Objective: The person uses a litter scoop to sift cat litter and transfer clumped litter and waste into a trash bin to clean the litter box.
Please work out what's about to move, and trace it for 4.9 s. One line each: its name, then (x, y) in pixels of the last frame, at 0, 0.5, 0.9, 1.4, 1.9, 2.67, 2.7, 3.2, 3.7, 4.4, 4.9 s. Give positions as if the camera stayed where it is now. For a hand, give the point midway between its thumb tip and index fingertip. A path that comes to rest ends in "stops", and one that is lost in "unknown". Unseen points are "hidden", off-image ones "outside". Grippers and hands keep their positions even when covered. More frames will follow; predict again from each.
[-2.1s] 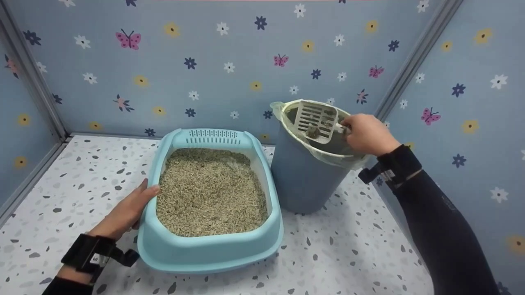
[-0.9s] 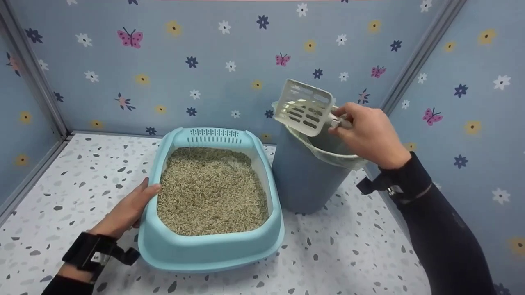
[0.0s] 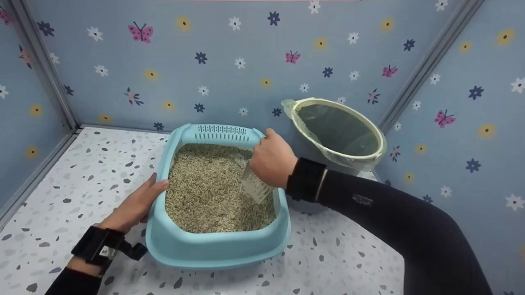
beige slotted litter scoop: (257, 184) (242, 167) (263, 197) (264, 207) (261, 213) (232, 220) (231, 220) (234, 221) (233, 220) (222, 220) (212, 220)
right hand: (260, 163) (251, 170) (260, 177) (266, 187) (266, 195) (241, 213) (240, 213) (242, 220) (241, 219) (231, 218) (217, 222)

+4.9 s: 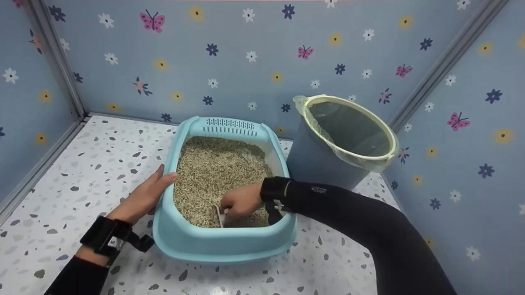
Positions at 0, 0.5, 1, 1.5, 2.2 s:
beige slotted litter scoop: (219, 214) (204, 205) (207, 184) (221, 159) (247, 151)
right hand: (223, 216) (218, 204) (225, 183) (238, 165) (261, 162)

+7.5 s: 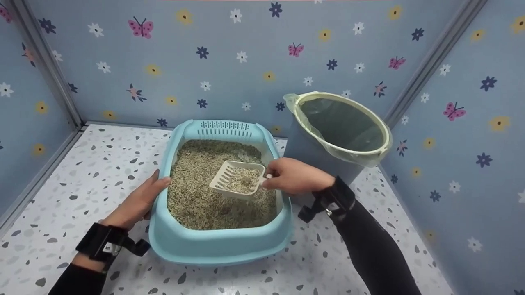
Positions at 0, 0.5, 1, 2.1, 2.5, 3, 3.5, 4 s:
beige slotted litter scoop: hidden hidden hidden (269, 153) (314, 116) (342, 112) stops
small brown litter clump: hidden hidden hidden (262, 151) (297, 131) (336, 110) (323, 124) hidden

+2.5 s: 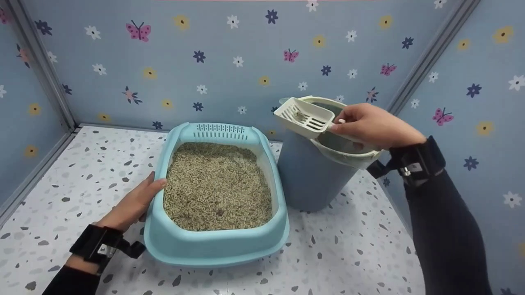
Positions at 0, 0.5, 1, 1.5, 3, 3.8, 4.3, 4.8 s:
beige slotted litter scoop: (309, 119) (336, 115) (334, 119) (334, 118) (222, 143) (214, 166) (208, 178) (211, 180)
small brown litter clump: (293, 134) (331, 114) (318, 127) hidden hidden hidden hidden hidden
right hand: (326, 130) (348, 129) (350, 128) (353, 118) (243, 147) (228, 169) (219, 191) (222, 180)

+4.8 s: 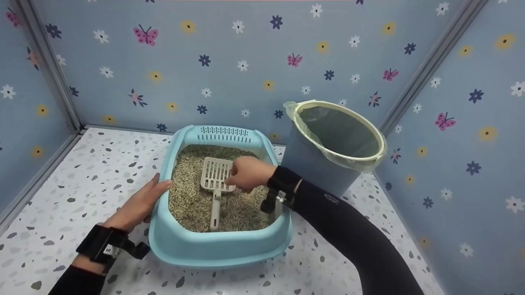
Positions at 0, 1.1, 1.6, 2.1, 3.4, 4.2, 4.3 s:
light blue litter box: (221, 195) (221, 196) (220, 196) (205, 198) (191, 199) stops
left hand: (163, 170) (159, 194) (164, 197) (129, 187) (104, 203) unknown
right hand: (227, 182) (280, 194) (274, 194) (266, 210) (267, 191) (266, 208) (271, 204)

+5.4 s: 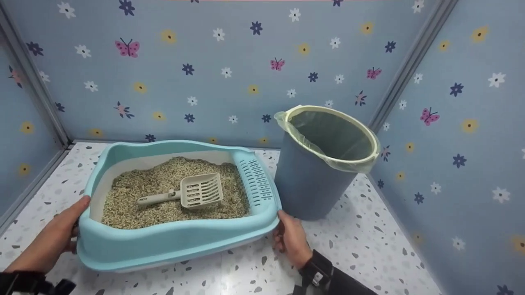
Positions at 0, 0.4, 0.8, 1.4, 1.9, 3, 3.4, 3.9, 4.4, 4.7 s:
light blue litter box: (179, 202) (178, 201) (176, 194) (176, 194) (181, 195) (188, 197) (190, 198) (196, 197) (200, 197) (204, 196)
left hand: (87, 196) (90, 223) (77, 202) (99, 219) (99, 190) (126, 192) (131, 190) (125, 183) (131, 180) (141, 175)
right hand: (270, 213) (269, 199) (262, 220) (260, 192) (256, 214) (268, 203) (266, 201) (264, 207) (260, 200) (261, 212)

